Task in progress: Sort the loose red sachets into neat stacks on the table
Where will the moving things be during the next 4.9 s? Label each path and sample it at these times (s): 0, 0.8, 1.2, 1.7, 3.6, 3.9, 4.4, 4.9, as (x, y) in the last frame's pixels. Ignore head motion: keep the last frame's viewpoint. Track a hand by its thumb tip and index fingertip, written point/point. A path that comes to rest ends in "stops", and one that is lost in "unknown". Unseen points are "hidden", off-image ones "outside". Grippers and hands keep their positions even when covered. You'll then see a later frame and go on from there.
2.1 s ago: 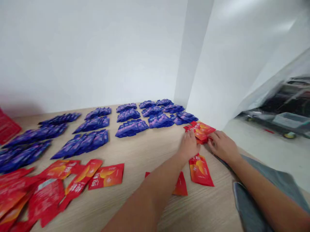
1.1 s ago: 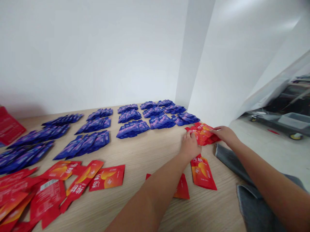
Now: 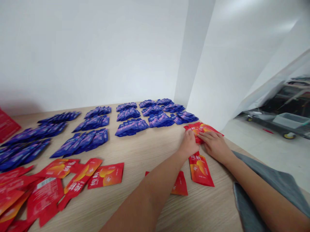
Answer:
red sachet: (200, 170) (200, 170) (200, 170) (200, 170) (200, 170) (200, 170) (193, 177) outside
red sachet: (178, 184) (178, 184) (178, 184) (178, 184) (178, 184) (178, 184) (159, 173) hidden
left hand: (195, 144)/(197, 136) (197, 143)/(198, 134) (198, 143)/(199, 137) (198, 142)/(200, 137) (196, 142)/(196, 137) (192, 138)/(192, 135) (204, 188)/(201, 171) outside
right hand: (204, 142)/(197, 136) (223, 131)/(220, 127) (222, 135)/(216, 132) (215, 135)/(210, 132) (223, 128)/(223, 131) (218, 184)/(211, 168) (209, 206)/(207, 181) (168, 218)/(168, 194)

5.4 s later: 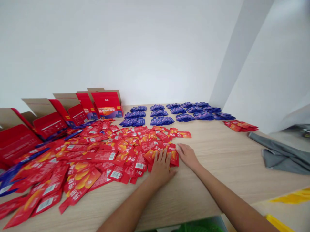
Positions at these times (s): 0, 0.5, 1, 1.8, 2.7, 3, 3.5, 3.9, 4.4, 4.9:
red sachet: (171, 157) (174, 157) (177, 158) (179, 159) (174, 150) (176, 149) (178, 150) (180, 156) (191, 163) (191, 163)
red sachet: (183, 135) (183, 135) (181, 134) (194, 147) (195, 145) (195, 145) (195, 145) (192, 147) (193, 142) (185, 161)
left hand: (177, 168)/(171, 153) (174, 161)/(169, 151) (189, 176)/(183, 160) (184, 170)/(174, 160) (181, 155)/(175, 151) (182, 156)/(178, 155) (184, 156)/(178, 156) (186, 162)/(179, 157) (184, 158)/(183, 157) (177, 150)/(174, 162)
right hand: (177, 149)/(176, 145) (172, 152)/(169, 147) (181, 137)/(182, 134) (182, 152)/(181, 153) (180, 154)/(175, 155) (179, 158)/(175, 157) (182, 159)/(177, 156) (193, 146)/(195, 140) (191, 143)/(193, 143) (186, 166)/(180, 162)

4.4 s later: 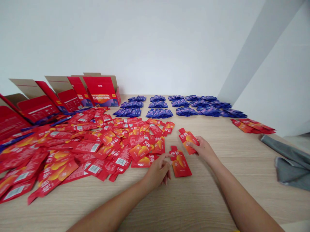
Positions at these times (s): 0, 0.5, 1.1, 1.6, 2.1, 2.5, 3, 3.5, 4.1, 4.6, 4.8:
red sachet: (189, 141) (173, 164) (172, 154) (177, 153) (175, 159) (177, 157) stops
red sachet: (168, 128) (168, 128) (168, 128) (168, 128) (168, 128) (167, 127) (187, 139) (195, 148) (195, 143) (185, 146) (176, 149)
left hand: (174, 161)/(174, 158) (165, 150)/(161, 163) (178, 165)/(173, 172) (175, 161)/(165, 175) (182, 185)/(187, 173) (180, 185)/(187, 174) (180, 184)/(187, 173) (180, 182)/(187, 169) (183, 173)/(187, 166) (181, 164)/(179, 164) (180, 163)/(179, 162)
right hand: (186, 143)/(189, 143) (173, 170)/(169, 163) (173, 154)/(170, 155) (177, 149)/(177, 147) (182, 144)/(182, 146) (173, 133)/(165, 128) (188, 143)/(187, 138) (190, 149)/(195, 140) (195, 140)/(198, 131) (186, 144)/(189, 130) (179, 150)/(181, 133)

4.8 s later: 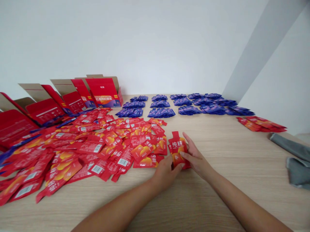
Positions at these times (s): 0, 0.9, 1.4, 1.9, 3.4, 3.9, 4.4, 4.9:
red sachet: (160, 146) (160, 146) (160, 146) (161, 146) (167, 143) (179, 145) (173, 152) (172, 152)
red sachet: (178, 150) (178, 148) (179, 149) (181, 155) (185, 148) (187, 145) stops
left hand: (183, 164)/(181, 162) (179, 158)/(177, 165) (183, 163)/(176, 171) (167, 153)/(167, 148) (164, 150)/(171, 142) (179, 162)/(171, 144) (188, 167)/(183, 174) (184, 163)/(177, 171)
right hand: (181, 151)/(183, 133) (178, 155)/(179, 157) (183, 149)/(184, 155) (182, 152)/(182, 153) (182, 151)/(176, 150) (180, 150)/(177, 152) (180, 152)/(178, 158) (174, 160)/(175, 156)

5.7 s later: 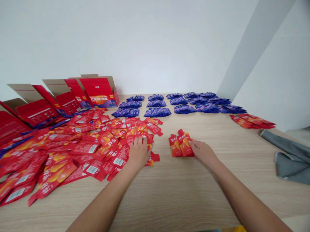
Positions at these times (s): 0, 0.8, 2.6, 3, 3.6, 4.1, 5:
red sachet: (138, 150) (164, 163) (188, 138) (194, 136) (201, 134) (197, 136) (188, 144)
red sachet: (137, 139) (137, 139) (137, 139) (140, 140) (153, 144) (154, 145) (153, 151)
left hand: (148, 149)/(146, 140) (165, 147)/(166, 156) (157, 146)/(156, 143) (137, 146)/(139, 134) (147, 151)/(156, 137) (149, 152)/(157, 138) (156, 139)/(156, 144)
right hand: (190, 141)/(189, 147) (172, 162)/(170, 164) (192, 135)/(188, 140) (197, 133)/(195, 136) (203, 131)/(204, 138) (199, 132)/(198, 139) (192, 139)/(198, 146)

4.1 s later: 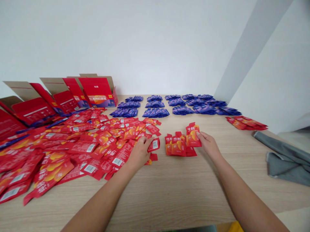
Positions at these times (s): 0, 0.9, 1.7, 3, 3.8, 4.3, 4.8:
red sachet: (193, 135) (184, 144) (185, 141) stops
red sachet: (152, 144) (151, 150) (172, 156) (198, 142) stops
red sachet: (149, 159) (149, 159) (149, 159) (147, 158) (152, 155) (167, 142) (170, 142)
left hand: (146, 151)/(155, 137) (154, 139)/(153, 143) (168, 159)/(168, 159) (150, 161)/(150, 152) (153, 140)/(144, 145) (171, 158)/(168, 153) (172, 156)/(165, 166)
right hand: (195, 133)/(194, 139) (189, 139)/(194, 146) (177, 144)/(179, 151) (204, 143)/(210, 150) (174, 151)/(176, 156) (168, 154)/(175, 164) (173, 148)/(177, 155)

